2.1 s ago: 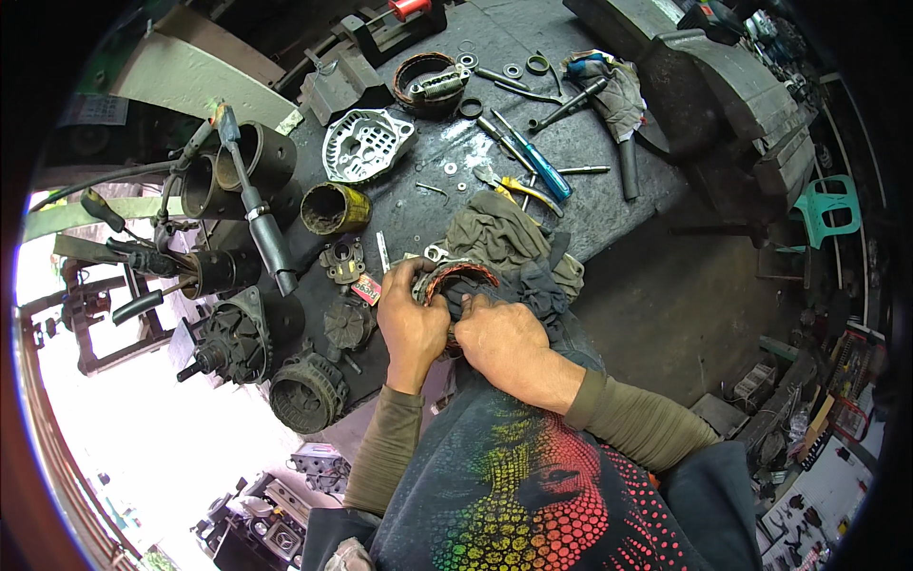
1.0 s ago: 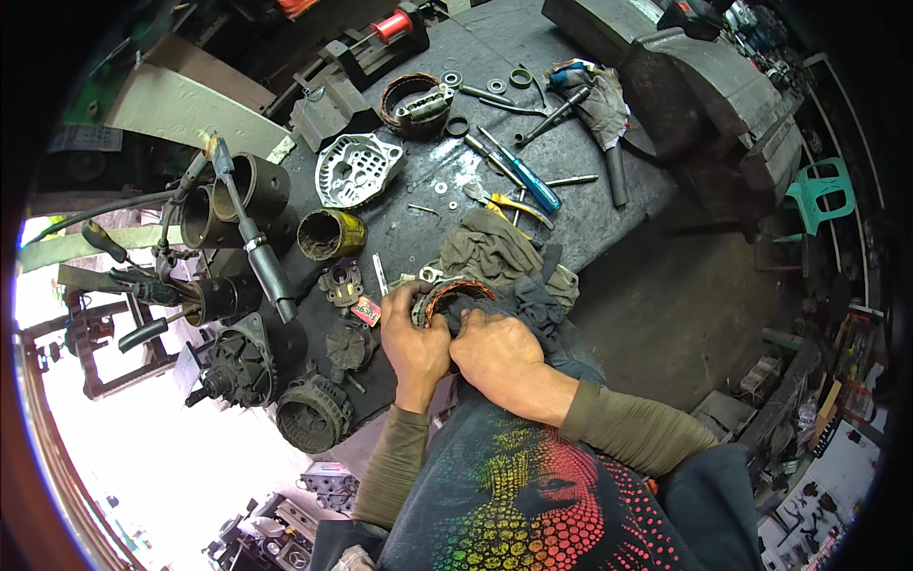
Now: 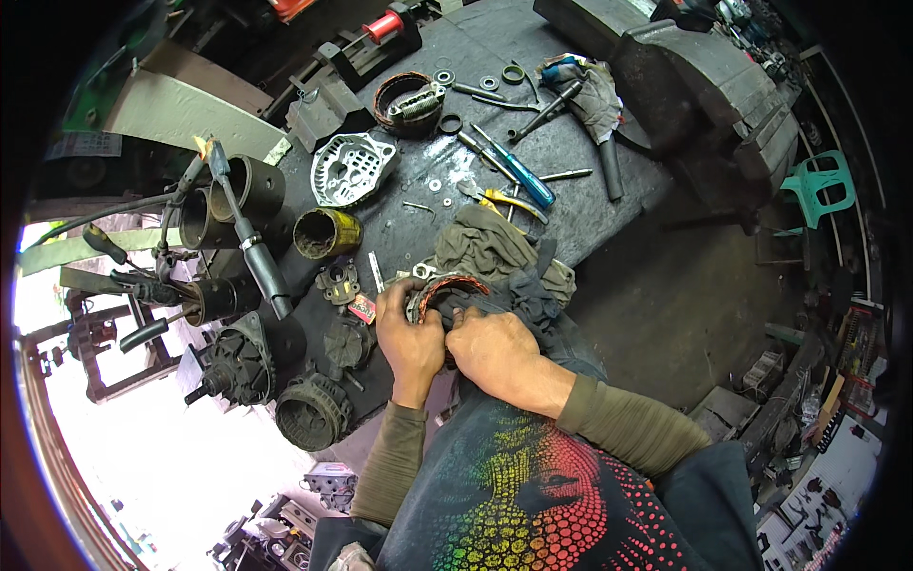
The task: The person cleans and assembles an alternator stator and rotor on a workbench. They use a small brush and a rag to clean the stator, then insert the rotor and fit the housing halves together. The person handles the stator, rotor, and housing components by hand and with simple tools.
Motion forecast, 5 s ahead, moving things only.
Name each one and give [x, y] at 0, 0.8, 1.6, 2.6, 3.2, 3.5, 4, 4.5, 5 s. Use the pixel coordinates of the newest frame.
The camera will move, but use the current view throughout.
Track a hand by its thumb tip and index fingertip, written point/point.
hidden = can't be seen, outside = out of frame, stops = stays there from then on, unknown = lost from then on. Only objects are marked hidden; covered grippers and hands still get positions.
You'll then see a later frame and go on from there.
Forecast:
copper-wound stator in alternator housing: [453, 314] [456, 318] [448, 300] [463, 296] stops
dark navy rag: [525, 301] [530, 265] [434, 221] stops
large copper-tipped soldering iron: [247, 231] [247, 231] [247, 231] [397, 179] [494, 276] [480, 274] [469, 278] [459, 286] [453, 288]
right hand: [466, 342]/[470, 328] [613, 228]/[588, 202] [425, 167]/[414, 168] [467, 226]/[472, 219] [560, 280]/[531, 251] [541, 272]/[515, 249] [533, 273]/[490, 250] [517, 277]/[507, 265] [514, 278]/[504, 263]

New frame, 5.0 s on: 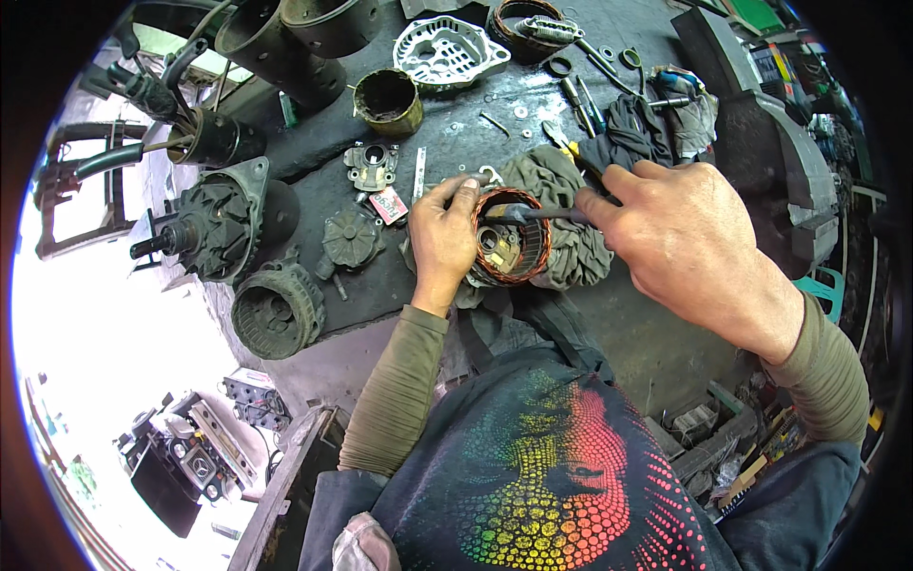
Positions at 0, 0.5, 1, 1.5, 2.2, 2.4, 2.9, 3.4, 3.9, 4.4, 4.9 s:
large copper-tipped soldering iron: [565, 214] [566, 215] [568, 216] [564, 215] [560, 214] [589, 218] [566, 219] [555, 216] [640, 229] [664, 221] [642, 174]
right hand: [625, 234]/[622, 214] [624, 232]/[614, 211] [630, 232]/[628, 214] [621, 236]/[623, 224] [622, 229]/[622, 222] [655, 235]/[644, 215] [629, 239]/[605, 201] [613, 235]/[612, 225] [716, 289]/[701, 226] [688, 287]/[683, 262] [641, 228]/[621, 210]

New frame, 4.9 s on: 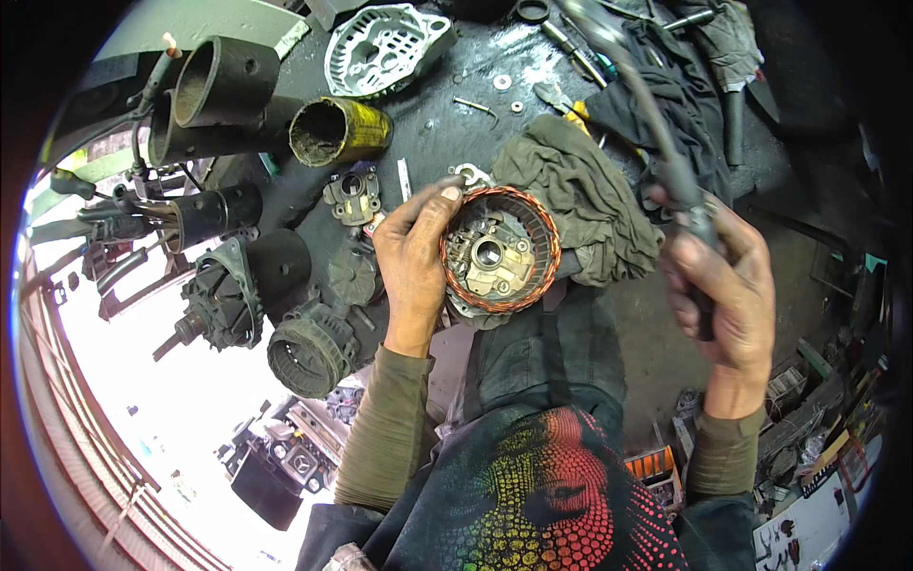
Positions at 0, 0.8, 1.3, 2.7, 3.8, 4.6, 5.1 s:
copper-wound stator in alternator housing: [499, 250] [514, 248] [513, 236] [538, 518] [530, 555] [522, 547] [546, 402]
large copper-tipped soldering iron: [660, 140] [218, 136] [206, 147] stops
left hand: [445, 196]/[456, 182] [478, 209]/[472, 188] [461, 225]/[459, 206] outside/[311, 307] outside/[315, 374] outside/[317, 364] [129, 328]/[129, 284]
right hand: [670, 230]/[650, 191] [218, 200]/[237, 196] [252, 173]/[296, 135] [654, 505]/[693, 248] [625, 565]/[671, 306] [624, 534]/[655, 302] [623, 416]/[624, 255]

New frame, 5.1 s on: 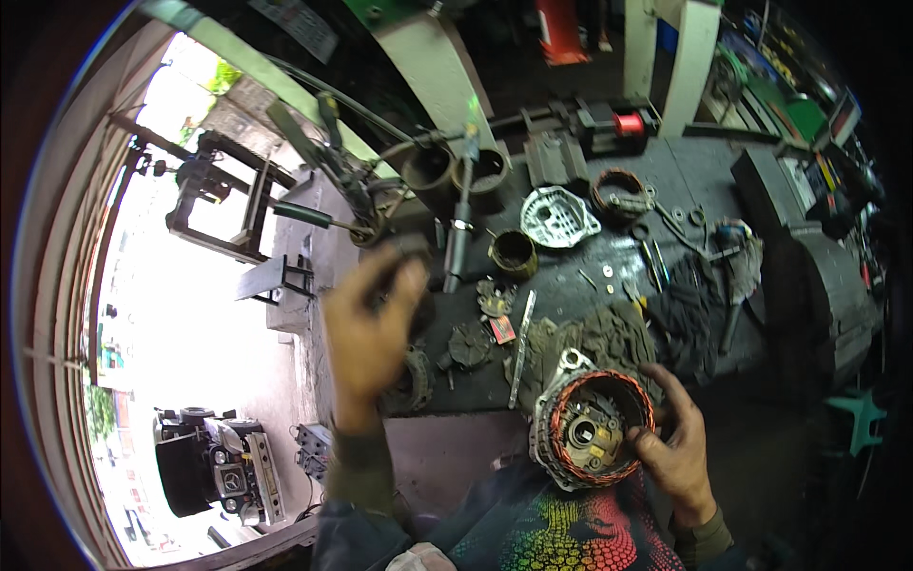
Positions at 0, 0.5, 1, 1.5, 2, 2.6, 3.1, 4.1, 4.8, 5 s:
copper-wound stator in alternator housing: [595, 425] [605, 412] [642, 395] [658, 404] [667, 392] [547, 351] [561, 348] [567, 347] [570, 347] [577, 345]
dark navy rag: [689, 307] [689, 307] [689, 307] [689, 307] [689, 307] [689, 307] [689, 307] [712, 276] [706, 294] [706, 294]
olive green rag: [606, 340] [606, 340] [606, 340] [606, 340] [606, 340] [613, 349] [631, 368] stops
left hand: [422, 263]/[416, 242] [370, 165]/[373, 159] [373, 156]/[371, 158] [366, 157]/[364, 159] [535, 227]/[520, 196] [531, 369]/[535, 349] [545, 357]/[535, 337] [596, 383]/[585, 349] [593, 389]/[584, 368] [603, 375]/[590, 355]
right hand: [634, 433]/[647, 362] [639, 428]/[661, 370] [670, 418]/[691, 369] [682, 426]/[705, 379] [688, 408]/[711, 363] [636, 345]/[642, 307] [603, 299]/[615, 277] [701, 312]/[703, 302] [663, 405]/[667, 390] [655, 433]/[660, 420]

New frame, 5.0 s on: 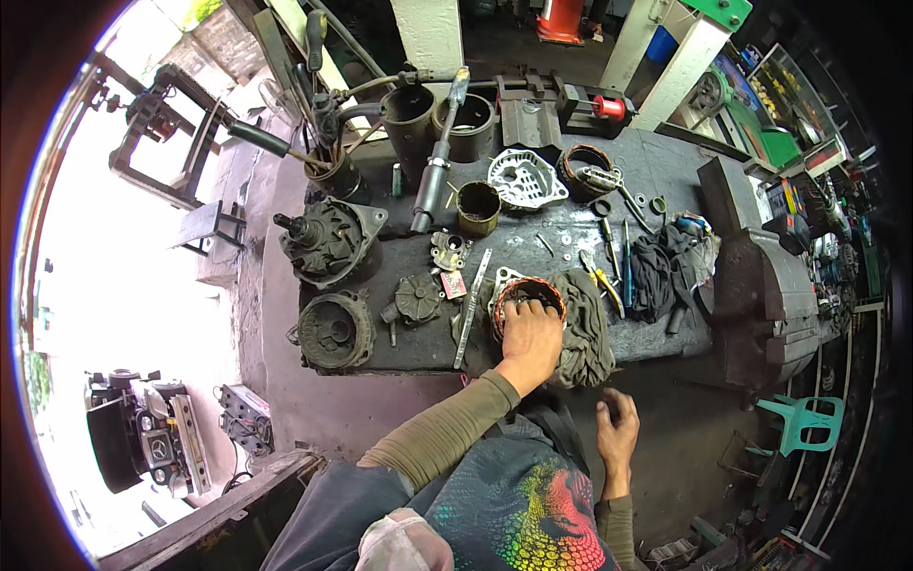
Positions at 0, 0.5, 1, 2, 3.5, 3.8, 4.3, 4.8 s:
copper-wound stator in alternator housing: [529, 308] [534, 301] [747, 455] [797, 337] [813, 321] stops
left hand: [552, 342]/[541, 320] [568, 349]/[547, 324] [721, 500]/[739, 479] [791, 366]/[794, 351] [812, 320]/[806, 324] [814, 319]/[806, 314] [808, 313]/[797, 306] [810, 306]/[801, 304]
right hand: [601, 405]/[606, 392] [616, 434]/[622, 423] [679, 487]/[680, 478] [783, 431]/[783, 429] [825, 329]/[818, 310] [821, 333]/[824, 302] [826, 292]/[822, 283] [821, 304]/[813, 303]

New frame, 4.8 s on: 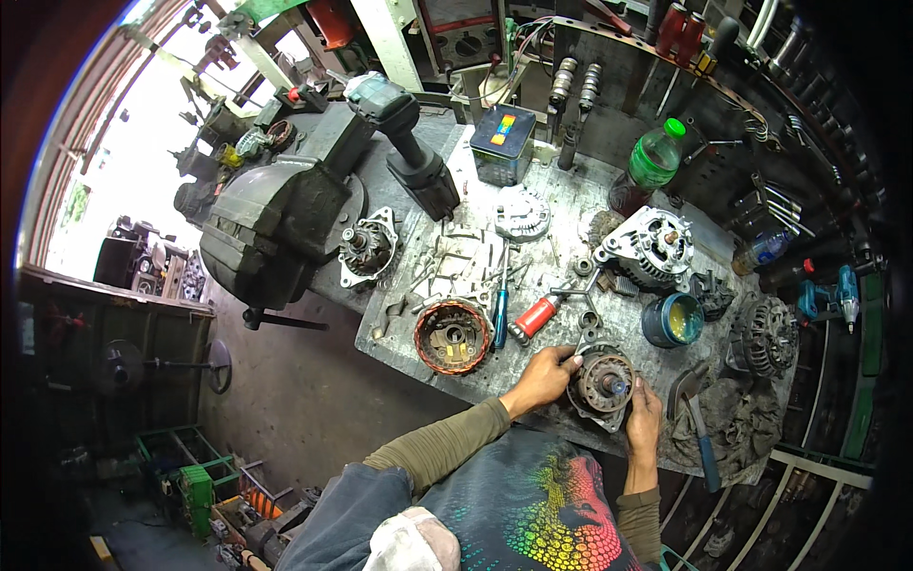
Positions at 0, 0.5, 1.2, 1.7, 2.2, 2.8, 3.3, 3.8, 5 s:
alternator rotor with fan and housing half: [602, 383] [575, 385] [567, 373] [590, 369] [589, 362] stops
small metal part: hidden hidden hidden hidden hidden [395, 276] [495, 366] [525, 414] [517, 380]
left hand: [581, 359]/[575, 352] [544, 360]/[545, 359] [521, 347]/[530, 343] [547, 336]/[544, 328] [552, 350]/[544, 325] [391, 300]/[400, 280] [485, 402]/[492, 382] [457, 363]/[460, 346] [442, 383]/[453, 368]
right hand: [635, 378]/[627, 373] [600, 389]/[601, 378] [575, 408]/[581, 394] [581, 408]/[588, 394] [608, 408]/[617, 393] [536, 360]/[539, 338] [508, 355]/[503, 334] [532, 380]/[517, 380] [514, 377]/[510, 368]

